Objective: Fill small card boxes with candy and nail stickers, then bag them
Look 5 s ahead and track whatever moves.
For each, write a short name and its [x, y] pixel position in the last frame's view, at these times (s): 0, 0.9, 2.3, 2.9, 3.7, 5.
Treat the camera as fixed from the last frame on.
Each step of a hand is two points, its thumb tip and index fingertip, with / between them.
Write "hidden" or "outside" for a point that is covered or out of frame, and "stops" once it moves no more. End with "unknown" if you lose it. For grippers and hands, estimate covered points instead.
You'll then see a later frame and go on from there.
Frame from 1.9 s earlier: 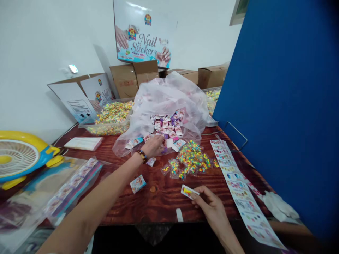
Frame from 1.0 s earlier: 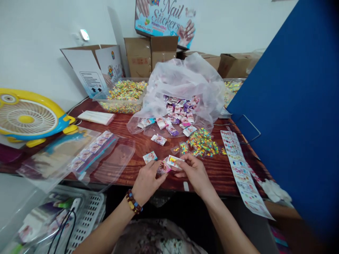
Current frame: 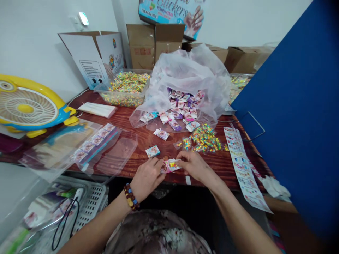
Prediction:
pink card box: [165, 167] [168, 169] [170, 175] [171, 181] [175, 187] [179, 192]
left hand: [163, 172]/[166, 162] [165, 173]/[168, 164] [169, 175]/[170, 165] [171, 181]/[166, 173] [175, 186]/[172, 173] [179, 191]/[184, 181]
right hand: [176, 162]/[177, 165] [172, 165]/[171, 166] [175, 169]/[172, 166] [175, 168]/[172, 173] [178, 179]/[170, 181] [186, 183]/[181, 184]

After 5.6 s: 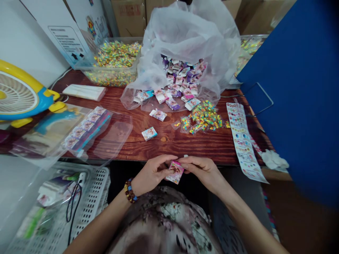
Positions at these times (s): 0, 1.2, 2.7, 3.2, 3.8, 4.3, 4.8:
pink card box: [175, 172] [151, 133] [147, 130] stops
nail sticker sheet: hidden hidden [180, 149] [180, 154] [180, 150] [169, 148] [168, 147]
left hand: [176, 170]/[178, 160] [151, 136]/[149, 127] [185, 136]/[183, 142] [186, 150]/[186, 147] [178, 147]/[179, 143] [169, 145]/[166, 145] [168, 142]/[166, 144]
right hand: [182, 164]/[176, 164] [254, 139]/[248, 133] [199, 147]/[192, 148] [189, 144]/[186, 141] [179, 148]/[181, 149] [177, 129]/[176, 128] [177, 127]/[178, 125]

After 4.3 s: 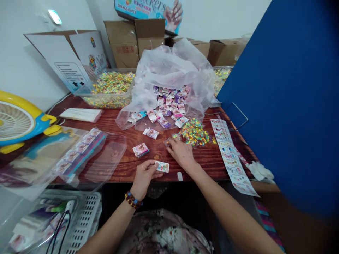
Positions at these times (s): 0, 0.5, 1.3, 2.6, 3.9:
purple card box: [151, 133] [151, 133] [151, 133] [164, 152] [166, 165]
nail sticker sheet: [162, 167] [161, 165] [162, 166] [184, 152] [173, 163]
small colorful candy packet: [167, 143] [170, 141] [159, 163] [187, 150] [174, 164]
left hand: [161, 163]/[159, 163] [160, 161]/[159, 163] [163, 162]/[161, 163] [166, 156]/[168, 144] [166, 169]/[168, 158]
right hand: [169, 146]/[168, 145] [169, 144]/[171, 143] [172, 170]/[159, 167] [187, 152]/[186, 155] [174, 161]/[174, 163]

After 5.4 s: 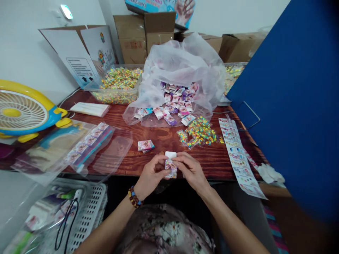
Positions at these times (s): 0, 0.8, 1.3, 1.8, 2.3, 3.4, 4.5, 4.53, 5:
purple card box: [171, 169] [173, 176] [171, 176] [171, 176] [171, 177] [167, 177] [171, 177] stops
left hand: [171, 170]/[169, 160] [173, 177]/[169, 166] [173, 177]/[171, 163] [173, 177]/[173, 164] [173, 178]/[173, 164] [171, 175]/[172, 165] [175, 184]/[177, 162] [175, 184]/[177, 162] [175, 187]/[179, 164]
right hand: [175, 162]/[171, 163] [175, 167]/[171, 167] [176, 170]/[167, 166] [178, 170]/[173, 167] [179, 171]/[174, 169] [174, 175]/[171, 173] [178, 177]/[181, 178] stops

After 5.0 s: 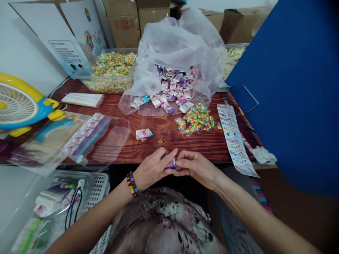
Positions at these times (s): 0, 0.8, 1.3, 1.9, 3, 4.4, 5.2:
pink card box: [143, 133] [143, 133] [143, 133] [143, 133] [147, 137] [111, 124] [111, 124]
purple card box: [171, 164] [171, 162] [166, 157] [141, 141] [147, 134] [109, 120] [109, 120]
left hand: [175, 170]/[179, 149] [174, 170]/[178, 147] [170, 163]/[169, 142] [145, 146]/[142, 135] [143, 142]/[142, 128] [107, 142]/[105, 130] [103, 141]/[105, 131]
right hand: [176, 162]/[181, 164] [173, 157]/[173, 157] [168, 150]/[169, 152] [162, 154]/[162, 153] [152, 137]/[145, 133] [114, 135]/[114, 131] [130, 140]/[124, 137]

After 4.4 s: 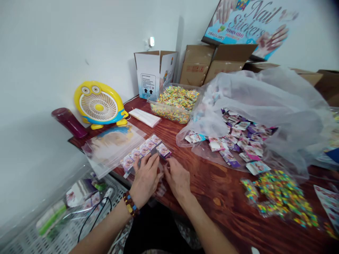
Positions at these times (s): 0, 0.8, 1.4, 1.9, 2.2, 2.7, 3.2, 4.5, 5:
nail sticker sheet: hidden hidden outside outside outside outside [292, 251] [245, 225] [240, 214]
small colorful candy packet: hidden hidden hidden hidden hidden hidden hidden [275, 199] [265, 192]
left hand: [159, 171]/[161, 158] [160, 171]/[164, 160] outside outside outside outside/[273, 251] [281, 235]/[270, 236] [252, 222]/[241, 212] [243, 210]/[232, 202]
right hand: [165, 165]/[165, 159] [184, 182]/[177, 174] outside outside outside outside [334, 234]/[320, 236] [240, 216]/[242, 223] [260, 191]/[253, 190]

